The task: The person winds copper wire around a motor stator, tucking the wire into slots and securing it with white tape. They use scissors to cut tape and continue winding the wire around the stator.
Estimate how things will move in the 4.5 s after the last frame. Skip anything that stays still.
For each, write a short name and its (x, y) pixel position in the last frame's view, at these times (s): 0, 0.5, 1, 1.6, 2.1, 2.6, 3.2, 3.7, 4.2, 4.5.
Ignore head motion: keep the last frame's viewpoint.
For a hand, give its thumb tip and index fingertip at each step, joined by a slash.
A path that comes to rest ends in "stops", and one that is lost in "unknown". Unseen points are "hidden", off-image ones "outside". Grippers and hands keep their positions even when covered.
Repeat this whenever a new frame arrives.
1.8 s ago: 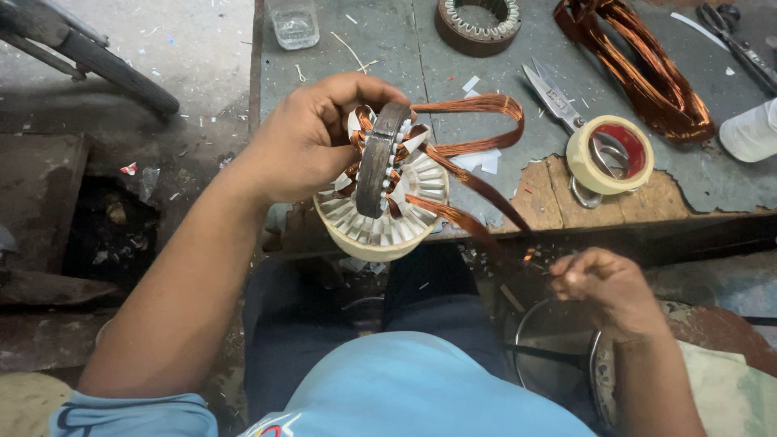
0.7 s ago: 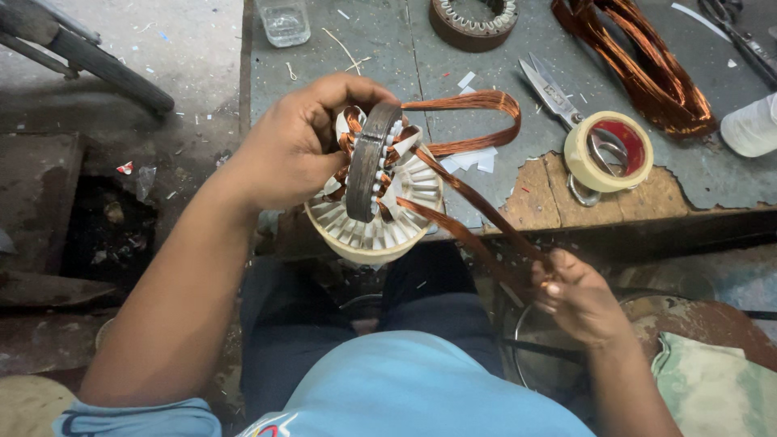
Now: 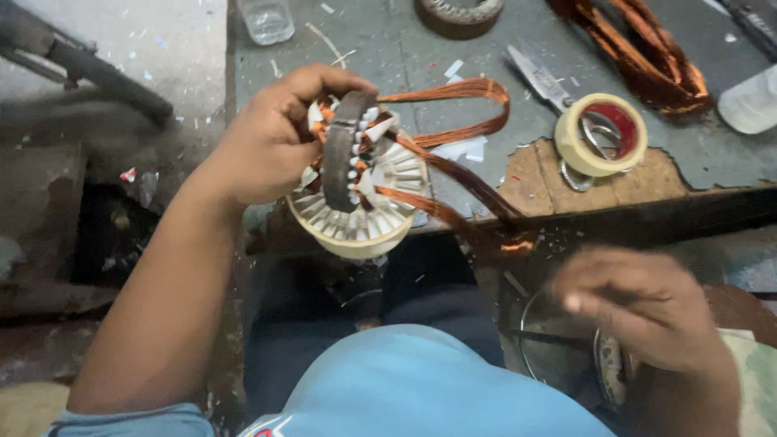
motor stator with copper windings: (347, 149) (341, 152) (348, 150) (346, 150) (341, 155) (338, 156) (348, 151) (329, 159) (332, 158) (341, 163)
copper wire coil loop: (476, 206) (399, 183) (513, 174) (513, 180) (501, 188) (579, 186) (455, 11) (494, 67) (459, 226) (399, 216)
left hand: (355, 144)/(369, 93) (362, 151)/(367, 99) (359, 146)/(369, 92) (353, 149)/(363, 91) (374, 144)/(359, 105) (382, 136)/(356, 105) (328, 165)/(304, 144) (343, 158)/(353, 82) (341, 165)/(353, 151) (333, 165)/(344, 143)
right hand: (555, 291)/(548, 275) (397, 154)/(406, 150) (621, 151)/(597, 159) (608, 181)/(598, 163) (543, 251)/(458, 204) (509, 166)/(489, 136) (379, 176)/(386, 177) (359, 203)/(364, 197) (456, 119)/(444, 103) (436, 191)/(422, 157)

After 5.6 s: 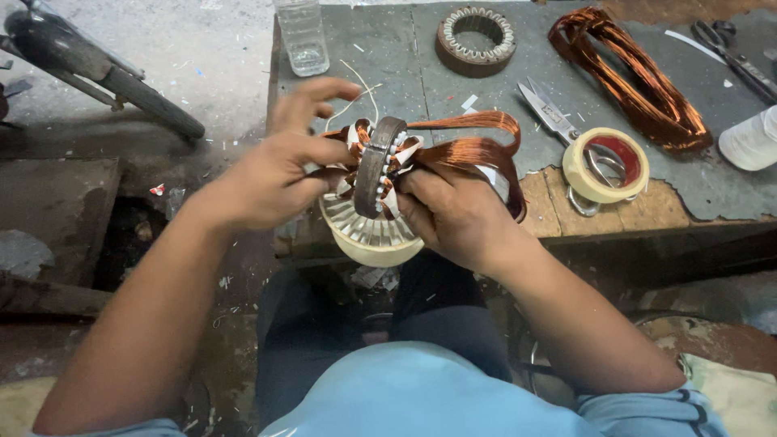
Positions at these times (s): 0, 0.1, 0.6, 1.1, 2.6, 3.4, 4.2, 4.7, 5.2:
copper wire coil loop: (480, 160) (477, 162) (473, 192) (474, 192) (488, 174) (476, 157) (480, 167) (472, 165) (451, 165)
left hand: (341, 190)/(360, 181) (344, 198)/(370, 186) (353, 191)/(353, 178) (345, 188)/(361, 174) (359, 199)/(369, 173) (347, 175)/(368, 163) (335, 204)/(332, 193) (375, 226)/(338, 189) (369, 232)/(345, 190)
right hand: (400, 208)/(403, 191) (399, 205)/(403, 188) (389, 201)/(421, 122) (392, 214)/(392, 111) (395, 206)/(388, 174) (395, 199)/(394, 178) (419, 183)/(396, 171) (438, 212)/(412, 181) (437, 218)/(403, 197)

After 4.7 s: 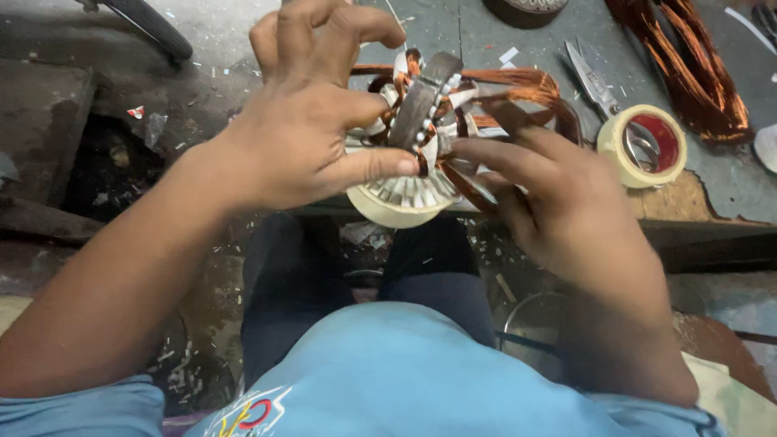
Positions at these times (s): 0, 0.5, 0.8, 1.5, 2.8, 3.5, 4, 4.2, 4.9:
motor stator with copper windings: (424, 103) (417, 120) (418, 116) (418, 122) (416, 122) (400, 115) (405, 111) (421, 110) (419, 108)
copper wire coil loop: (528, 127) (499, 126) (505, 117) (529, 122) (541, 122) (536, 134) (543, 115) stops
left hand: (406, 186)/(367, 139) (396, 193)/(374, 141) (394, 195)/(375, 136) (391, 194)/(373, 143) (400, 188)/(376, 143) (386, 188)/(376, 139) (396, 181)/(383, 130) stops
right hand: (477, 179)/(455, 140) (469, 186)/(439, 158) (482, 173)/(454, 146) (458, 184)/(440, 155) (475, 194)/(448, 162) (488, 221)/(511, 184) (482, 170)/(478, 159) (461, 158)/(453, 138) (458, 164)/(445, 133)

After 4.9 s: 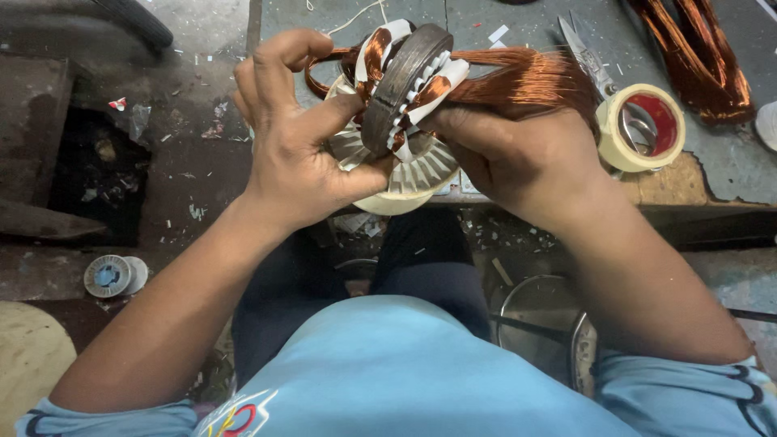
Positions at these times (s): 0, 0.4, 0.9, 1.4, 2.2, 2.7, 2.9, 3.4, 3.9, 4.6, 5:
motor stator with copper windings: (406, 89) (408, 87) (408, 86) (406, 91) (417, 96) (416, 98) (417, 98) (413, 100) (410, 99) (412, 98) (432, 99)
copper wire coil loop: (532, 87) (537, 85) (526, 102) (531, 119) (540, 106) (538, 114) (543, 114) (536, 115) (541, 114) (540, 119) (545, 79)
left hand: (386, 162)/(367, 113) (394, 161)/(372, 115) (387, 161)/(375, 113) (384, 163)/(373, 113) (394, 172)/(375, 124) (393, 170)/(382, 117) (395, 169)/(379, 122) (393, 174)/(384, 119) (385, 176)/(375, 124) (392, 177)/(372, 127) (421, 182)/(393, 139)
right hand: (447, 145)/(432, 114) (482, 156)/(433, 140) (446, 164)/(424, 131) (531, 294)/(525, 259) (465, 160)/(469, 132) (445, 148)/(452, 117) (437, 152)/(451, 120) (436, 149)/(452, 98) (447, 163)/(441, 123) (449, 162)/(432, 145) (465, 162)/(458, 134)

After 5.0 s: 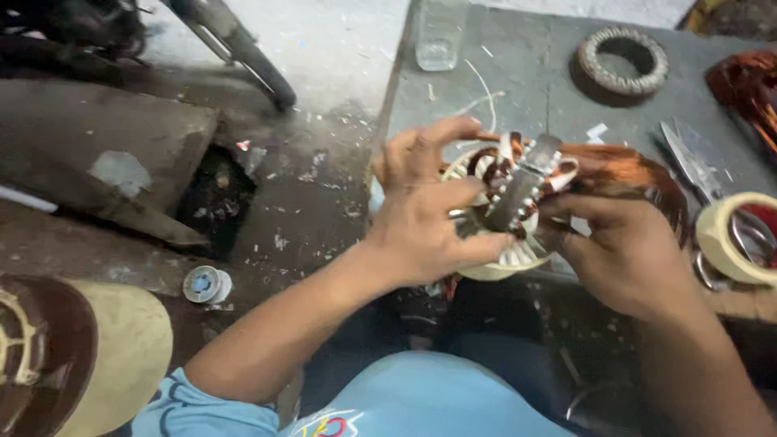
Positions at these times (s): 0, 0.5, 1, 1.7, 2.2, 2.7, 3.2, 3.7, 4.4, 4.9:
motor stator with copper windings: (522, 182) (511, 197) (515, 207) (498, 200) (498, 193) (491, 188) (494, 182) (490, 185) (498, 186) (493, 181)
copper wire coil loop: (625, 177) (628, 242) (622, 254) (541, 236) (550, 261) (560, 287) (561, 291) (554, 292) (567, 300) (551, 290)
left hand: (499, 248)/(480, 209) (492, 260)/(473, 216) (451, 184)/(453, 154) (471, 177)/(470, 154) (469, 180)/(479, 162) (466, 183)/(463, 164) (460, 175)/(463, 152) (462, 175)/(460, 162) (457, 179)/(468, 161) (441, 173)/(458, 154)
right hand: (539, 236)/(534, 210) (545, 289)/(563, 233) (503, 222)/(517, 145) (574, 209)/(606, 117) (524, 217)/(544, 203) (512, 207)/(519, 180) (521, 197)/(529, 173) (518, 203)/(524, 181) (520, 200)/(535, 177) (512, 206)/(531, 192)

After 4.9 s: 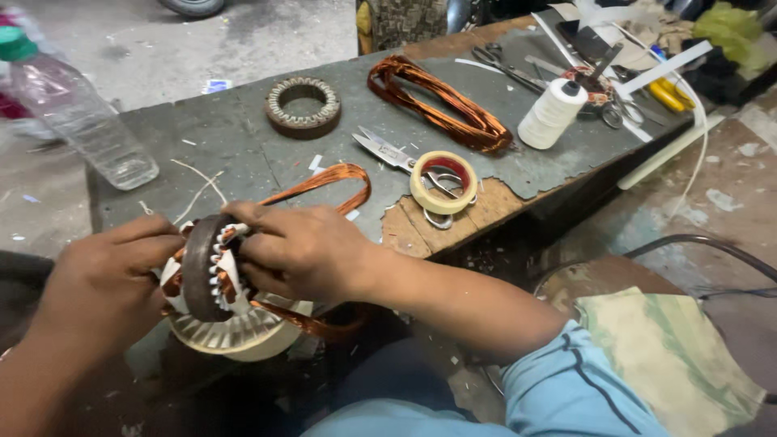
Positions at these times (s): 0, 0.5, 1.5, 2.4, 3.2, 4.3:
motor stator with copper windings: (209, 267) (216, 263) (227, 255) (212, 258) (219, 260) (237, 249)
copper wire coil loop: (318, 325) (333, 319) (349, 264) (334, 266) (338, 268) (339, 315)
left hand: (189, 273)/(193, 247) (215, 240)/(196, 197) (242, 239)/(244, 199) (222, 236)/(230, 197) (228, 237)/(236, 201) (238, 221)/(236, 232)
right hand: (252, 273)/(256, 254) (264, 259)/(269, 245) (358, 183)/(353, 170) (395, 231)/(395, 219) (427, 428)/(417, 422) (296, 242)/(292, 237)

